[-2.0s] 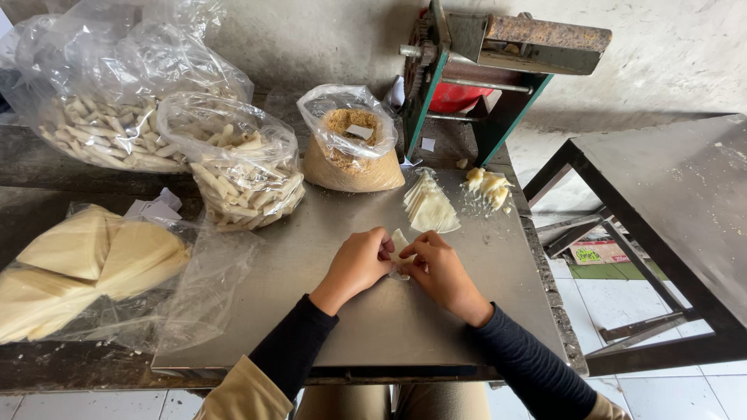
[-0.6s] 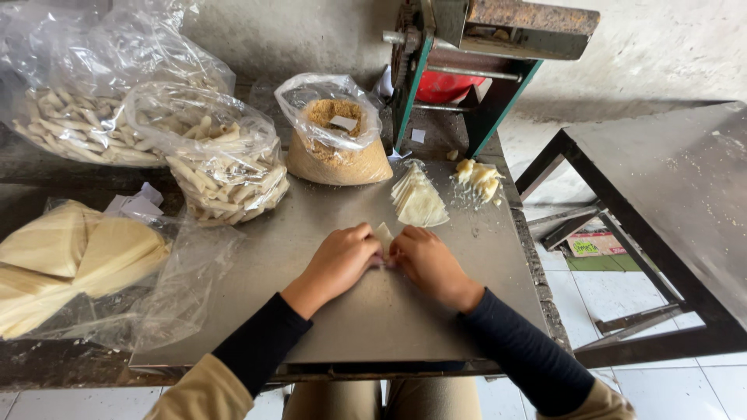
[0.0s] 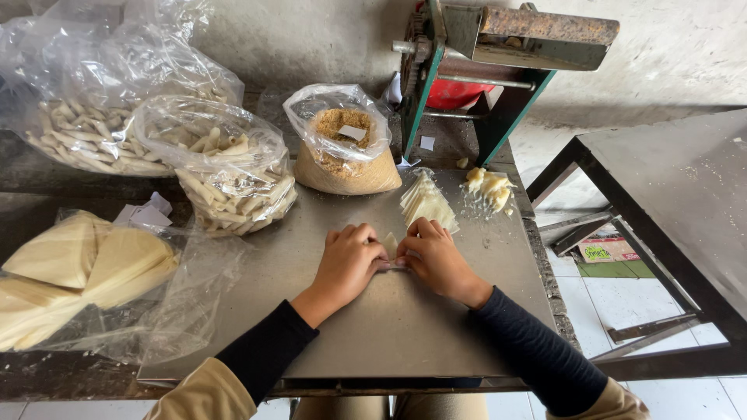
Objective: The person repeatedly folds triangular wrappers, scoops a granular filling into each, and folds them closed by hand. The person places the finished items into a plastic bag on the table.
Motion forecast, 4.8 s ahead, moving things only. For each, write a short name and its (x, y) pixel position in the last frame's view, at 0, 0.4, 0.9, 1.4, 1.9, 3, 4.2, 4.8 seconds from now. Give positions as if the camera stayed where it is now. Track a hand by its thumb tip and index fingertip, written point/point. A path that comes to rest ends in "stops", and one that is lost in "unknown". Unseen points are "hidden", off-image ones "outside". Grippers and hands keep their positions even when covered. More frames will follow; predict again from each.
triangular pastry wrapper: (391, 257) (392, 256) (390, 257) (393, 256) (393, 251) (394, 232) (156, 102) hidden
left hand: (391, 265)/(382, 261) (390, 272)/(379, 265) (390, 258)/(383, 257) (392, 265)/(385, 263) (390, 253)/(383, 248) (394, 238)/(386, 231) (159, 111)/(133, 108) (406, 230)/(415, 227)
right hand: (398, 261)/(400, 255) (400, 264)/(405, 261) (401, 256)/(400, 252) (400, 265)/(401, 258) (401, 254)/(399, 249) (418, 247)/(392, 228) (407, 245)/(416, 229) (463, 189)/(464, 186)

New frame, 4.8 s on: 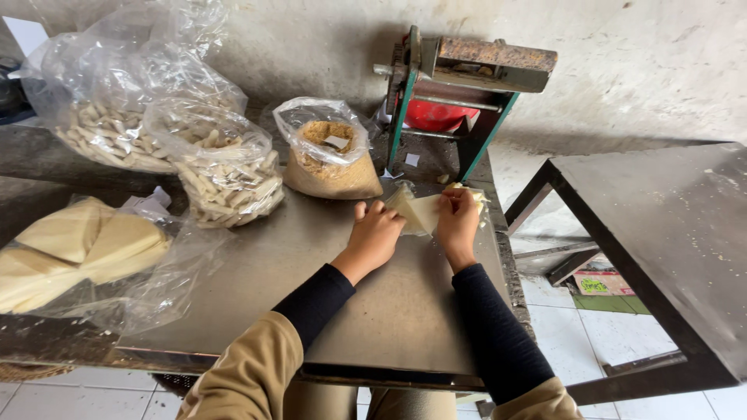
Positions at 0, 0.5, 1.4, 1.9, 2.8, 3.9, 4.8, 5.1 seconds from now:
triangular pastry wrapper: (427, 210) (361, 229) (386, 251) (380, 261) (383, 261) stops
left hand: (388, 231)/(397, 229) (349, 215)/(352, 217) (374, 252)/(362, 243) (368, 257)/(352, 253) (368, 263)/(357, 258) (366, 264)/(357, 257) (371, 268)/(356, 263) (371, 271)/(358, 263)
right hand: (444, 196)/(445, 193) (378, 237)/(375, 234) (423, 234)/(392, 220) (412, 242)/(381, 230) (420, 241)/(396, 243) (440, 241)/(404, 233) (390, 160)/(387, 149) (347, 145)/(360, 135)

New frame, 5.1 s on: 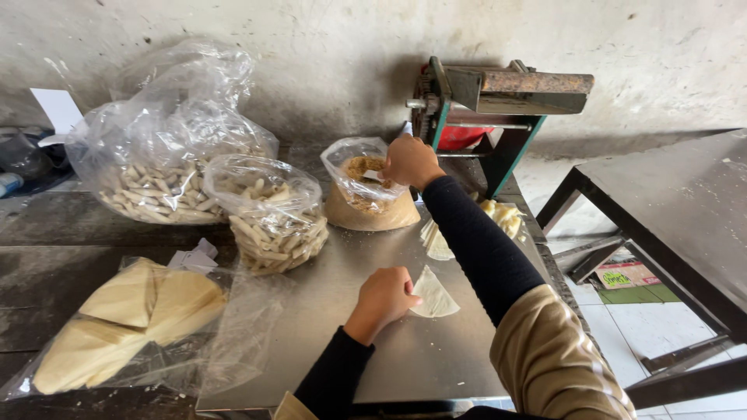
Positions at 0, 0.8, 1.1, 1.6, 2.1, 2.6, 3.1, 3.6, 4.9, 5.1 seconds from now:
small white card scoop: (373, 175) (372, 163) (361, 162) (359, 168) (393, 156) (427, 282) (422, 288) (437, 236) (369, 169) (369, 169)
left hand: (421, 302)/(406, 295) (416, 304)/(405, 292) (416, 303)/(406, 290) (416, 303)/(405, 292) (413, 303)/(404, 292) (403, 296)/(400, 295) (403, 298)/(399, 297) (407, 298)/(401, 294) (420, 300)/(414, 287) (420, 299)/(414, 286)
right hand: (379, 178)/(391, 167) (379, 153)/(375, 151) (360, 162)/(363, 157) (358, 164)/(362, 161) (400, 150)/(402, 149) (432, 274)/(430, 272) (424, 283)/(419, 280) (448, 232)/(452, 230) (449, 297)/(450, 290) (446, 298)/(445, 286)

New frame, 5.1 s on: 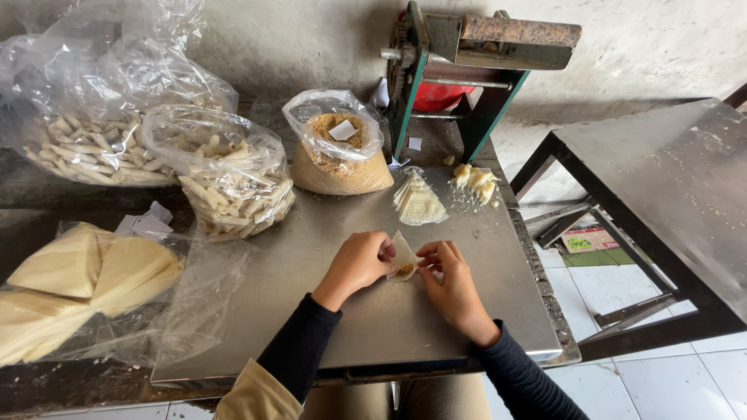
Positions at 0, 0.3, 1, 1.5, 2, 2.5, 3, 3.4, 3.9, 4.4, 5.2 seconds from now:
right hand: (421, 268)/(421, 256) (410, 273)/(412, 260) (436, 273)/(425, 260) (405, 268)/(399, 260) (407, 270)/(401, 264) (404, 264)/(400, 262) (400, 262)/(402, 263) (410, 268)/(410, 262) (403, 263)/(407, 255) (402, 260)/(412, 255) (412, 260)/(415, 257)

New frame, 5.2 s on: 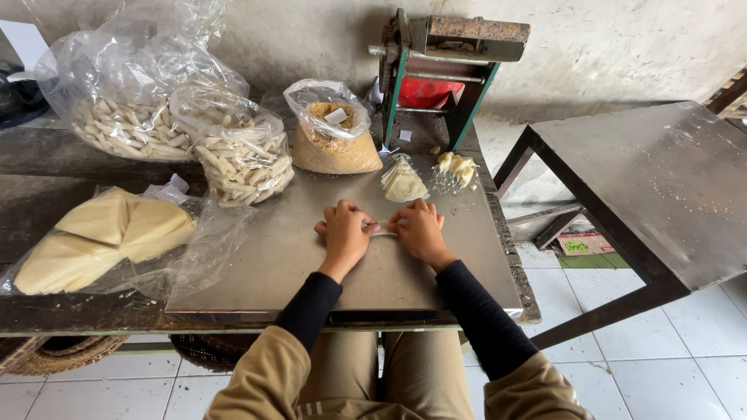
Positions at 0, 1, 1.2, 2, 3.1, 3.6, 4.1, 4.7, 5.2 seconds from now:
triangular pastry wrapper: hidden hidden hidden (394, 178) (363, 207) (376, 214) stops
small white card scoop: (336, 117) (336, 117) (336, 117) (336, 117) (336, 117) (336, 117) (336, 97) (333, 107) (328, 116)
left hand: (379, 228)/(373, 227) (383, 221)/(374, 219) (340, 162)/(340, 159) (382, 199)/(383, 189) (361, 200)/(360, 208) (364, 214)/(357, 209) stops
right hand: (390, 227)/(393, 224) (406, 187)/(413, 189) (408, 185)/(415, 187) (405, 190)/(403, 186) (372, 209)/(368, 206) (344, 112)/(334, 103) (343, 91)/(345, 86) (337, 107)/(335, 104) (331, 111)/(325, 111)

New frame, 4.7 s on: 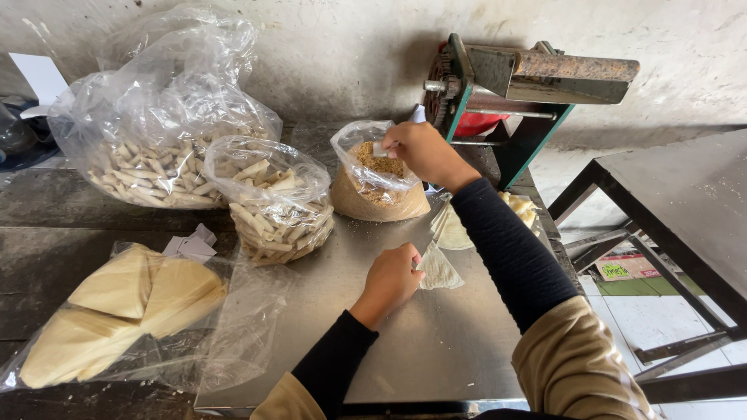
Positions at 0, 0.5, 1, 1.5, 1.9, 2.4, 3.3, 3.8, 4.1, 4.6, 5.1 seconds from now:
small white card scoop: (384, 149) (378, 159) (430, 223) (430, 266) (445, 269) (382, 147) (379, 153) stops
left hand: (423, 272)/(416, 262) (422, 272)/(412, 261) (415, 269)/(410, 259) (414, 272)/(411, 260) (415, 272)/(411, 262) (427, 258)/(422, 260) (436, 272)/(430, 271) (437, 289)/(431, 267) (435, 285)/(432, 272) (428, 264)/(424, 262) (430, 270)/(423, 272)
right hand: (392, 152)/(390, 149) (385, 158)/(379, 158) (446, 226)/(443, 225) (447, 273)/(437, 266) (462, 276)/(456, 271) (387, 150)/(395, 144) (460, 275)/(467, 270) (449, 270)/(455, 261) (445, 275)/(441, 265) (436, 270)/(443, 267) (440, 268)/(444, 265)

